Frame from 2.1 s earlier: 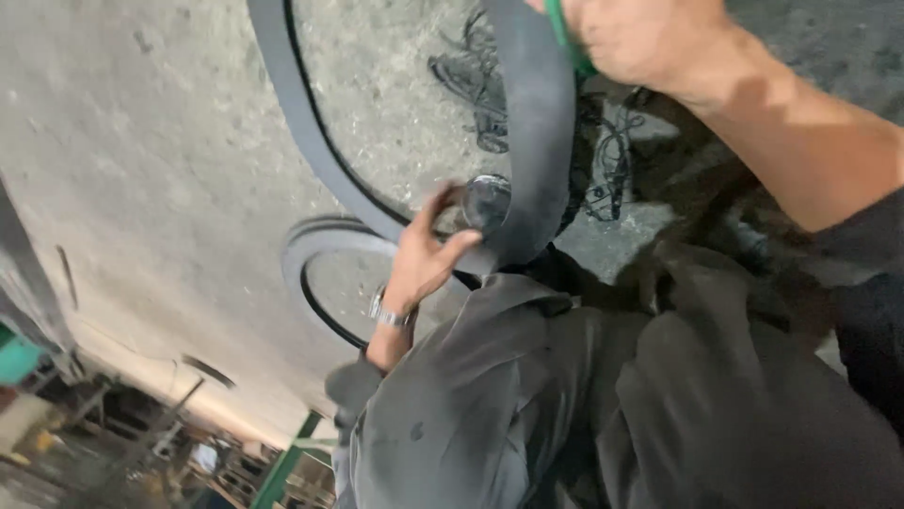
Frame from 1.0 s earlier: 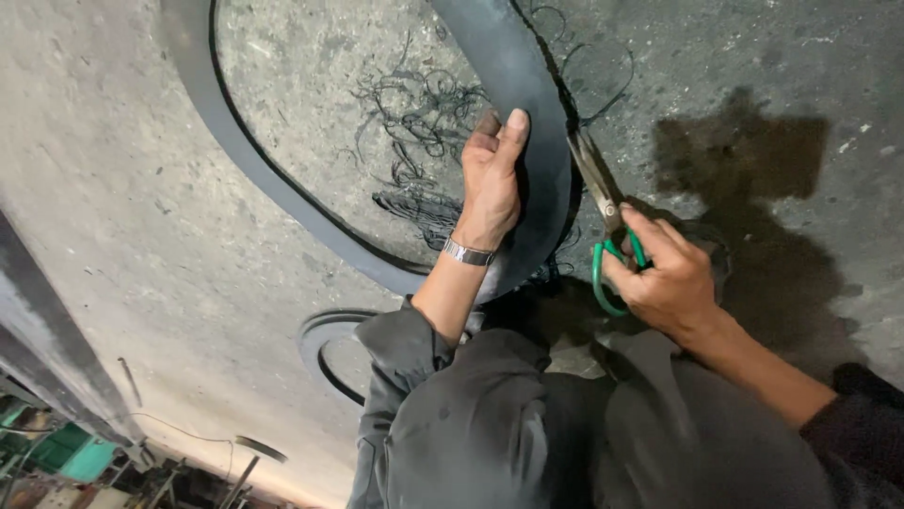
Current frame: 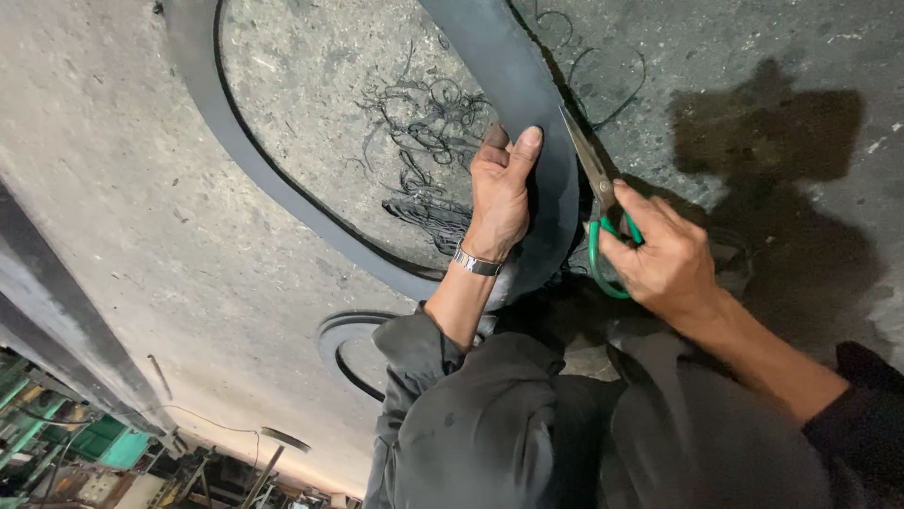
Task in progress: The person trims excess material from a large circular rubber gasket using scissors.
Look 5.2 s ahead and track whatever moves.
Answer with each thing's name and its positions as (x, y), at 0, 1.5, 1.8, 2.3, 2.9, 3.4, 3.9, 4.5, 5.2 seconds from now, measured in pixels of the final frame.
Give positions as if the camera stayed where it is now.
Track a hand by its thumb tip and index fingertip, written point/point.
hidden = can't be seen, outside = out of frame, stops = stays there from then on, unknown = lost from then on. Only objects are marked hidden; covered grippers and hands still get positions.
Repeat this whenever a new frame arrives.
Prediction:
large dark gray rubber gasket: (525, 92) (482, 93) (472, 86) (461, 74) (456, 79) (455, 82) (482, 89) (495, 143) (475, 141)
green-handled scissors: (603, 195) (558, 189) (550, 185) (546, 176) (535, 159) (527, 139) (537, 33) (526, 136) (542, 232)
left hand: (533, 133)/(538, 110) (445, 109)/(484, 108) (455, 106)/(480, 99) (468, 114)/(486, 110) (471, 119)/(484, 106) (471, 120)/(489, 109) (490, 136)/(506, 122) (493, 311)/(484, 285) (440, 121)/(453, 107)
right hand: (599, 233)/(595, 214) (550, 225)/(566, 175) (551, 223)/(565, 173) (542, 214)/(563, 161) (531, 193)/(549, 145) (520, 169)/(529, 128) (516, 59)/(528, 30) (514, 173)/(531, 137) (539, 262)/(555, 218)

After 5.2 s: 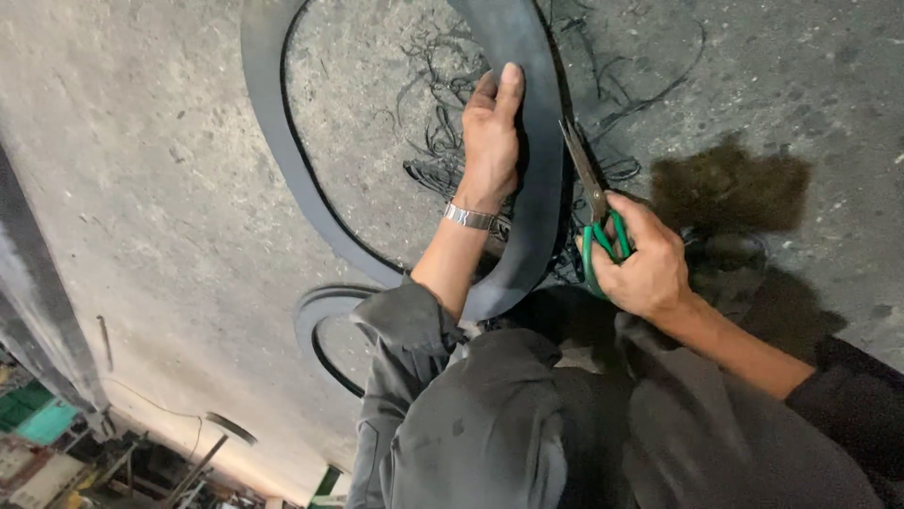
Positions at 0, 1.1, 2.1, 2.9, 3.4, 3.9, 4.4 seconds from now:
large dark gray rubber gasket: (540, 99) (545, 89) (545, 76) (534, 65) (545, 76) (536, 140) (518, 145)
green-handled scissors: (597, 202) (598, 185) (610, 182) (585, 17) outside (574, 157) (570, 230)
left hand: (511, 68)/(520, 62) (520, 74)/(521, 69) (531, 84)/(539, 75) (535, 97)/(544, 79) (515, 237)/(520, 226) (428, 346)/(409, 342) (513, 156)/(537, 159)
right hand: (588, 234)/(614, 189) (593, 218)/(611, 175) (600, 209)/(623, 170) (593, 44)/(599, 8) (534, 25)/outside (550, 205)/(571, 153) (559, 271)/(580, 222)

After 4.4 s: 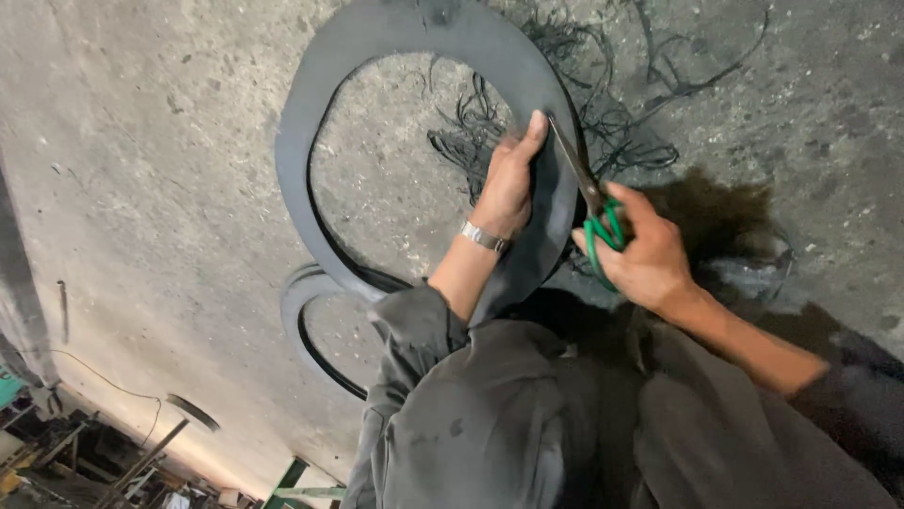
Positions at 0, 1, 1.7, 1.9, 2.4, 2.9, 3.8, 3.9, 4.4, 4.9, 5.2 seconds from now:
large dark gray rubber gasket: (544, 106) (538, 104) (531, 96) (529, 97) (515, 94) (510, 88) (448, 54) (453, 54) (563, 55) (565, 70) (528, 115)
green-handled scissors: (593, 198) (602, 158) (577, 76) (562, 54) (596, 112) (580, 99) (473, 26) (477, 23) (608, 47) (606, 86) (570, 165)
left hand: (539, 116)/(560, 124) (519, 111)/(538, 109) (527, 114)/(544, 109) (528, 119)/(547, 118) (439, 84)/(478, 62) (466, 66)/(476, 50) (479, 83)/(488, 67) (485, 88)/(492, 75) (392, 292)/(377, 300) (362, 295)/(370, 287) (380, 236)/(370, 227)
right hand: (580, 240)/(604, 191) (595, 188)/(612, 143) (586, 101)/(578, 65) (569, 78)/(569, 40) (588, 149)/(588, 105) (582, 137)/(591, 82) (480, 56)/outside (475, 62)/(482, 3) (591, 77)/(610, 29) (586, 119)/(607, 68) (552, 193)/(572, 156)

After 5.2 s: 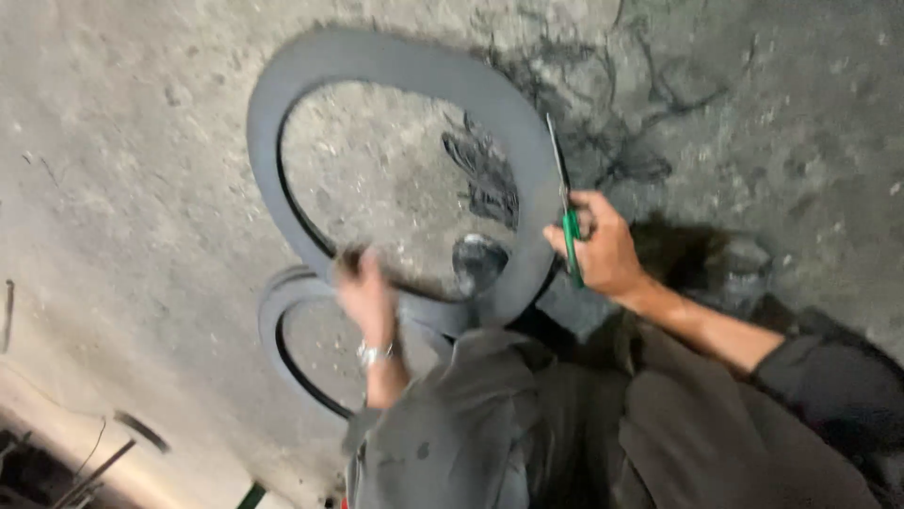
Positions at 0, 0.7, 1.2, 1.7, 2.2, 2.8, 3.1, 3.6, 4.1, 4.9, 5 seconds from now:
large dark gray rubber gasket: (530, 156) (532, 168) (529, 167) (525, 154) (508, 144) (540, 185) (539, 177) (542, 138) (482, 128) (493, 142) (493, 142)
green-handled scissors: (566, 205) (597, 246) (582, 213) (576, 174) (541, 120) (510, 110) (531, 104) (573, 104) (531, 193) (553, 209) (546, 196)
left hand: (369, 256)/(358, 245) (508, 143)/(521, 137) (511, 151)/(520, 143) (512, 155)/(522, 146) (499, 147)/(509, 156) (515, 194)/(511, 184) (438, 247)/(426, 242) (431, 283)/(410, 285) (477, 135)/(504, 142) (472, 131)/(490, 130) (472, 132)/(491, 134)
right hand: (549, 229)/(567, 197) (590, 272)/(606, 233) (575, 232)/(586, 199) (577, 196)/(581, 160) (539, 139)/(533, 101) (518, 143)/(516, 96) (529, 135)/(535, 86) (548, 136)/(563, 89) (519, 215)/(529, 183) (543, 236)/(557, 199) (539, 223)/(554, 187)

